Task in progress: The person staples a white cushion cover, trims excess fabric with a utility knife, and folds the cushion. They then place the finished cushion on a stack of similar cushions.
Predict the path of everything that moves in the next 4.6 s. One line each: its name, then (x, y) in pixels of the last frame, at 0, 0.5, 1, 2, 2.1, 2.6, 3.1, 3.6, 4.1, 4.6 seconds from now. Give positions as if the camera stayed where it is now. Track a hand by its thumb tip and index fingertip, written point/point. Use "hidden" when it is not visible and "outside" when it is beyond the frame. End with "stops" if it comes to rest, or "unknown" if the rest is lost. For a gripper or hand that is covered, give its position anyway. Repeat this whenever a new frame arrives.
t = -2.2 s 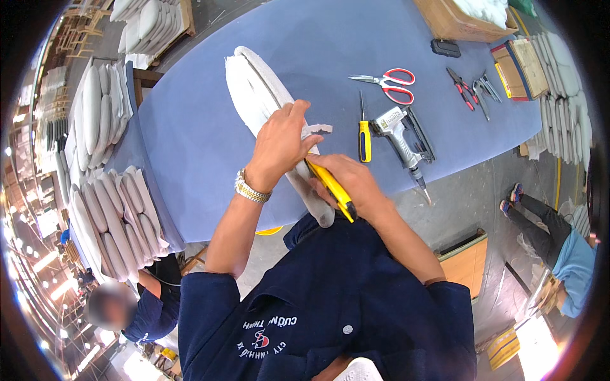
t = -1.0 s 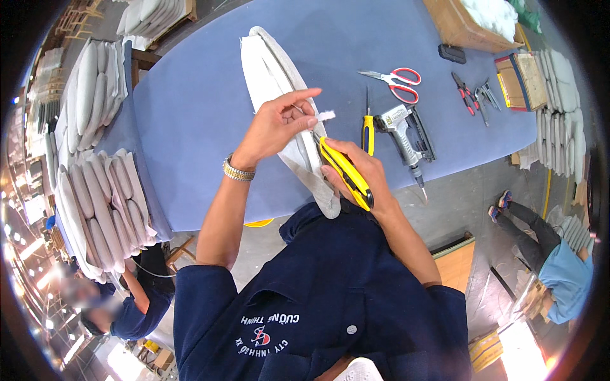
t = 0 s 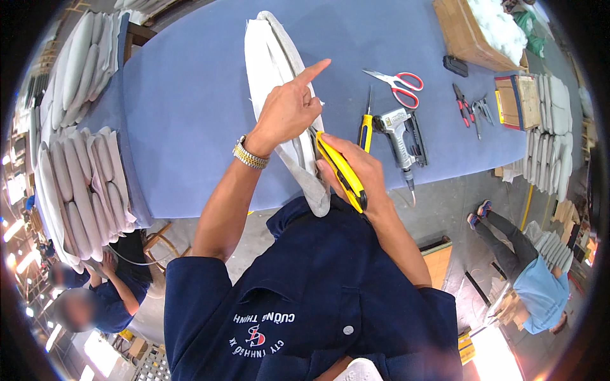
light gray upholstered cushion: (286, 103) (287, 107) (293, 110) (281, 121) (279, 120) (276, 115) (283, 115) (287, 118) (293, 118) (294, 116)
yellow utility knife: (341, 170) (341, 182) (349, 201) (344, 221) (343, 220) (337, 220) (343, 219) (343, 227) (352, 230) (345, 228)
thin fabric strip: (317, 112) (317, 118) (326, 105) (309, 119) (309, 119) (308, 121) (318, 137) (314, 131) (315, 128) (314, 125)
left hand: (314, 102)/(324, 62) (311, 98)/(321, 55) (322, 99)/(328, 58) (301, 216)/(310, 210) (299, 217)/(308, 211) (316, 140)/(292, 146) (316, 142)/(314, 151) (312, 134)/(316, 146) (310, 131)/(315, 146) (309, 126)/(315, 140)
right hand: (321, 163)/(325, 137) (324, 171)/(327, 148) (333, 192)/(337, 172) (326, 212)/(328, 190) (326, 210)/(327, 189) (319, 209)/(320, 188) (325, 207)/(326, 187) (329, 217)/(329, 197) (335, 216)/(338, 197) (329, 218)/(333, 197)

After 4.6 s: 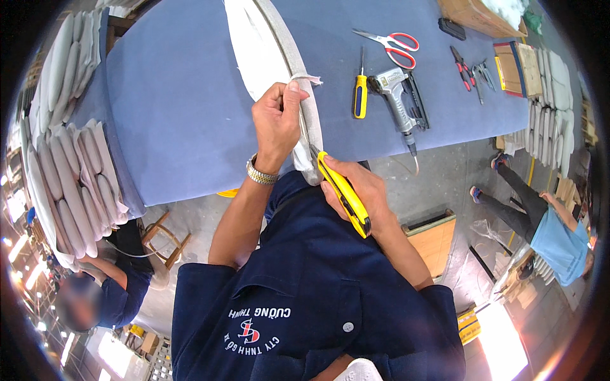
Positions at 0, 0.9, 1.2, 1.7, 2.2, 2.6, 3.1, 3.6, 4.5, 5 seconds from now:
light gray upholstered cushion: (280, 78) (254, 91) (242, 99) stops
yellow utility knife: (343, 193) (430, 137) (447, 86) (424, 80) (424, 80) (424, 80) (424, 80) (424, 80) (424, 80) (415, 77)
thin fabric strip: (300, 79) (265, 94) (245, 106) (292, 143) (341, 185) (234, 217) hidden hidden hidden hidden
silver pneumatic staple gun: (399, 99) (399, 99) (399, 99) (399, 99) (399, 99) (399, 99) (399, 99) (399, 99) (434, 95) (449, 81)
left hand: (295, 83)/(304, 100) (220, 102)/(234, 109) (220, 135)/(225, 131) (381, 166)/(379, 152) (303, 198)/(303, 185) (234, 209)/(237, 206) (233, 180)/(234, 183) (262, 175)/(261, 173) (293, 170)/(291, 171) (323, 139)/(315, 142)
right hand: (325, 185)/(327, 160) (414, 124)/(420, 119) (439, 90)/(447, 94) (356, 162)/(334, 138) (374, 155)/(370, 155) (312, 151)/(308, 146) outside (486, 133)/(490, 115) (426, 114)/(431, 107) (402, 78)/(418, 65)

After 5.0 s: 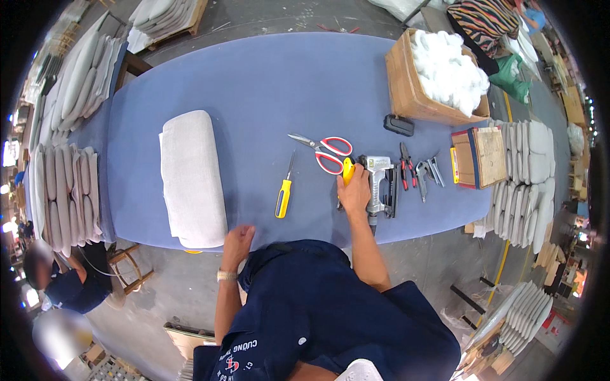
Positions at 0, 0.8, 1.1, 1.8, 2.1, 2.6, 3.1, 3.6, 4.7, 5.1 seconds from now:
light gray upholstered cushion: (193, 179) (193, 179) (193, 179) (193, 179) (193, 179) (193, 179) (193, 179) (193, 179) (213, 167) (249, 186)
yellow utility knife: (347, 178) (388, 142) stops
red-handled scissors: (321, 150) (315, 150) (329, 138) (338, 136) stops
yellow-handled screwdriver: (284, 193) (282, 192) (317, 192) (335, 195) stops
left hand: (254, 227)/(251, 227) (295, 197)/(282, 192) (323, 198)/(314, 187) (261, 223)/(269, 213) outside unknown
right hand: (339, 178)/(357, 165) (321, 157)/(327, 143) (336, 143)/(347, 132) (305, 211)/(305, 207) (321, 204)/(322, 200) (337, 196)/(338, 199) (318, 202)/(321, 205) (313, 206)/(314, 210) (244, 212)/(243, 219) (331, 168)/(331, 166)

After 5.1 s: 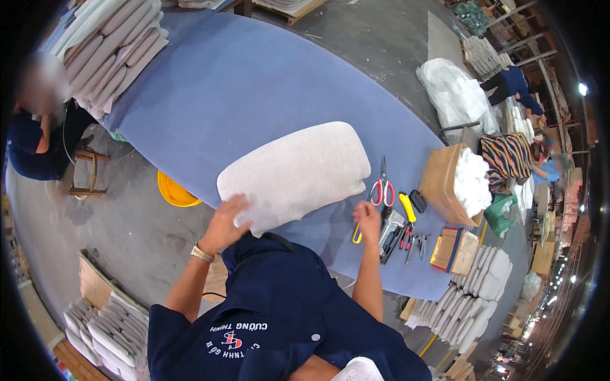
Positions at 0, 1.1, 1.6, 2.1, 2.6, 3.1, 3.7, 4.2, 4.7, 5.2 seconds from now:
light gray upholstered cushion: (295, 176) (303, 153) (289, 177) (292, 193) (275, 192) (285, 189) (284, 199) (284, 194) (283, 192) (278, 195)
left hand: (248, 222)/(248, 202) (289, 130)/(297, 132) (301, 184)/(292, 163) (278, 206)/(296, 178) (318, 217)/(307, 183) (300, 212)/(298, 176) (351, 220)/(345, 194) (320, 217)/(332, 188) (299, 213)/(297, 183) (344, 211)/(342, 186)
right hand: (358, 204)/(356, 202) (303, 196)/(313, 172) (290, 212)/(301, 185) (356, 193)/(367, 155) (332, 219)/(325, 187) (364, 185)/(350, 183) (368, 197)/(348, 193) (367, 187)/(349, 184) stops

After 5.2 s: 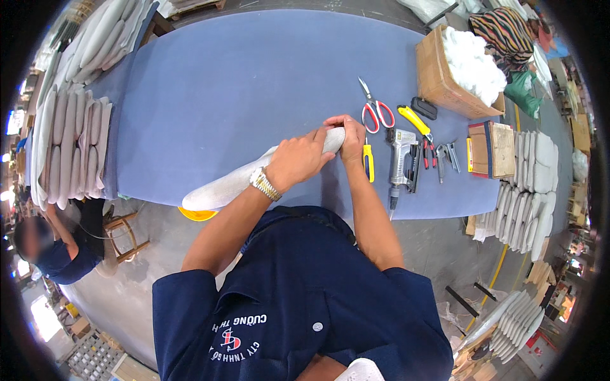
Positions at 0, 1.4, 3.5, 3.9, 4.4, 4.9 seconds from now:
light gray upholstered cushion: (265, 171) (264, 168) (272, 158) (276, 155) (278, 163) (279, 152)
left hand: (332, 158)/(320, 132) (317, 167)/(297, 146) (243, 209)/(226, 187) (248, 210)/(231, 185) (248, 222)/(237, 190) (249, 218)/(240, 184)
right hand: (348, 116)/(329, 122) (347, 107)/(337, 108) (327, 86)/(323, 82) (333, 88)/(332, 80) (332, 100)/(348, 87) (324, 94)/(336, 78)

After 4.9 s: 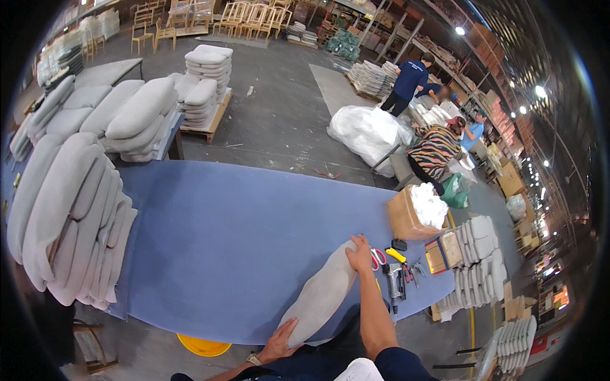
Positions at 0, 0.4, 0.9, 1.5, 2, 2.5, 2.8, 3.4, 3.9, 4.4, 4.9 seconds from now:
light gray upholstered cushion: (322, 293) (298, 288) (305, 282) (312, 285) (312, 296) (315, 293) (314, 290) (316, 286) (310, 284) (311, 293) (314, 290)
left hand: (304, 345)/(295, 319) (291, 339)/(271, 315) (313, 301)/(296, 271) (310, 317)/(303, 284) (338, 278)/(326, 250) (338, 268)/(334, 244) (340, 241)/(335, 242) (348, 232)/(337, 251) (330, 233)/(319, 237) (338, 263)/(323, 244) (336, 263)/(333, 239)
right hand: (346, 250)/(351, 238) (312, 234)/(312, 223) (321, 254)/(328, 241) (322, 286)/(319, 279) (327, 285)/(324, 277) (327, 285)/(326, 276) (328, 283)/(325, 276) (343, 249)/(339, 247) (337, 246)/(333, 240) (330, 233)/(322, 237) (331, 237)/(324, 232)

